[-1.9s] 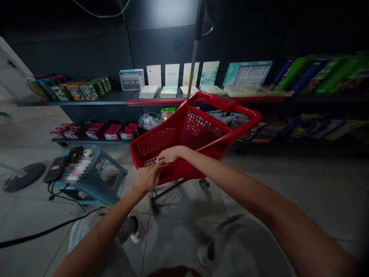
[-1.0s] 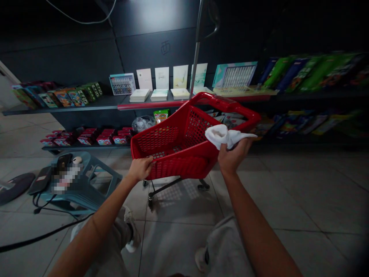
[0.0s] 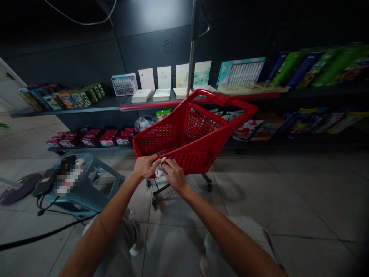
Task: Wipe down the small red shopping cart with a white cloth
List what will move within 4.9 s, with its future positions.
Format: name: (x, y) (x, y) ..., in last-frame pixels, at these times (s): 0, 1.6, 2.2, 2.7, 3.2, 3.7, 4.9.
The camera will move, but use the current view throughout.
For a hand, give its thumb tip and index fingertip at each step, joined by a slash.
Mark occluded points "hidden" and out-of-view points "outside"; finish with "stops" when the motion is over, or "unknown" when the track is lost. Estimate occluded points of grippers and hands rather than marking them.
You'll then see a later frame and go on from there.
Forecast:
small red shopping cart: (186, 138) (185, 138) (182, 139) (183, 139) (184, 139) (180, 140) (166, 141)
white cloth: (161, 167) (166, 176) (167, 175) (167, 175) (165, 168) (227, 142) (202, 148)
left hand: (160, 159)/(156, 164) (158, 159)/(154, 166) (155, 158)/(152, 165) (155, 157)/(153, 165) (154, 158)/(151, 164) (147, 154)/(148, 154) (141, 148)/(142, 154)
right hand: (165, 170)/(159, 165) (172, 173)/(175, 172) unknown

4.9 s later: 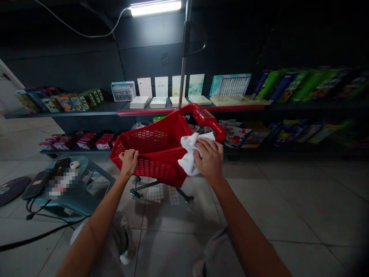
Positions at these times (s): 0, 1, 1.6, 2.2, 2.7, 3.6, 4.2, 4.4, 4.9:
small red shopping cart: (161, 146) (150, 149) (149, 150) (146, 151) (149, 151) (157, 150) stops
white cloth: (193, 152) (176, 166) (170, 125) (172, 142) (187, 115) (182, 148) (185, 168) (191, 139) (181, 149)
left hand: (137, 152)/(138, 157) (156, 161)/(156, 159) (156, 166)/(152, 162) (148, 161)/(148, 164) (156, 170)/(148, 162) (154, 164)/(147, 157) (152, 157)/(149, 159) stops
right hand: (195, 150)/(191, 144) (172, 162)/(169, 155) (175, 122)/(169, 119) (178, 138)/(170, 136) (197, 115)/(192, 115) (196, 155)/(183, 149) (190, 167)/(190, 165) (201, 142)/(197, 141) (194, 152)/(188, 148)

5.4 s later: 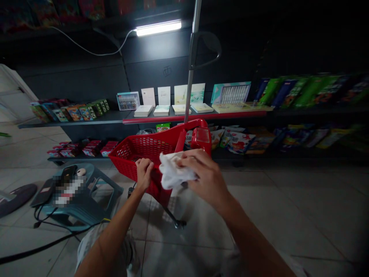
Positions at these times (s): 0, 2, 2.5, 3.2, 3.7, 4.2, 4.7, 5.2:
small red shopping cart: (157, 154) (166, 157) (163, 160) (162, 160) (158, 163) (152, 160) (152, 158) (150, 158)
white cloth: (174, 170) hidden hidden (234, 147) (197, 151) (172, 159) (186, 153) (157, 74)
left hand: (152, 163)/(151, 170) (136, 163)/(140, 170) (126, 157)/(134, 157) (162, 170)/(165, 162) (129, 169)/(139, 164) (141, 169)/(141, 161) (149, 171)/(149, 173) (136, 168)/(137, 172)

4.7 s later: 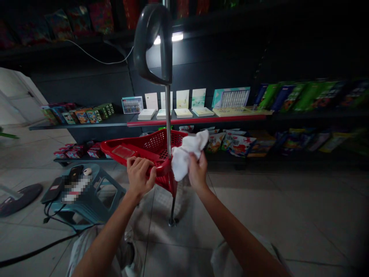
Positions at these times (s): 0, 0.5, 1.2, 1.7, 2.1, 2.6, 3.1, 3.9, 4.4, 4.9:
small red shopping cart: (157, 156) (154, 156) (160, 154) (159, 156) (158, 160) (157, 160) (160, 156) (167, 153) stops
white cloth: (187, 152) (163, 83) (154, 159) (170, 159) (190, 157) (202, 157) (201, 156) (180, 162) (197, 160) (214, 158)
left hand: (154, 167)/(153, 169) (142, 165)/(143, 168) (141, 166)/(144, 162) (131, 158)/(133, 159) (119, 156)/(120, 157) (117, 153)/(119, 157) (131, 153)/(131, 159) (142, 151)/(141, 155) stops
right hand: (192, 152)/(192, 145) (159, 99)/(151, 90) (152, 165)/(145, 163) (167, 163)/(163, 159) (190, 162)/(187, 157) (201, 159)/(199, 155) (196, 159)/(200, 154) (180, 167)/(175, 165) unknown

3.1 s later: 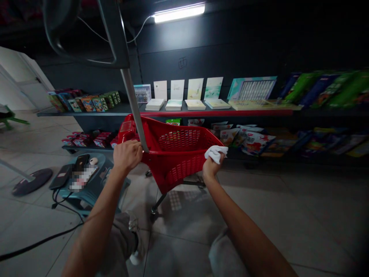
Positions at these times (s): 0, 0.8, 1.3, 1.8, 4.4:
small red shopping cart: (171, 151) (179, 148) stops
white cloth: (216, 153) (191, 157) (211, 157) (231, 156) (174, 179)
left hand: (140, 146)/(139, 152) (151, 144)/(150, 149) (151, 146)/(149, 152) (150, 146)/(149, 151) (146, 146)/(144, 153)
right hand: (210, 155)/(214, 150) (191, 163)/(185, 161) unknown

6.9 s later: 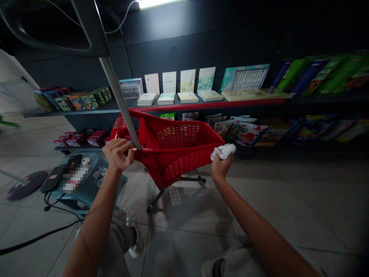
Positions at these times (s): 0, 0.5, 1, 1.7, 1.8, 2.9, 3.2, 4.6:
small red shopping cart: (170, 146) (171, 150) (168, 148) (158, 152) (158, 152) (156, 150) (159, 148) (164, 147)
white cloth: hidden (205, 149) (197, 156) (197, 174) (196, 175) (190, 169) (170, 177) hidden
left hand: (132, 148)/(132, 153) (123, 144)/(126, 146) (136, 146)/(115, 134) (154, 159)/(153, 164) (153, 159)/(151, 163) (154, 166)/(156, 172) (152, 163)/(153, 168) (165, 162)/(166, 166)

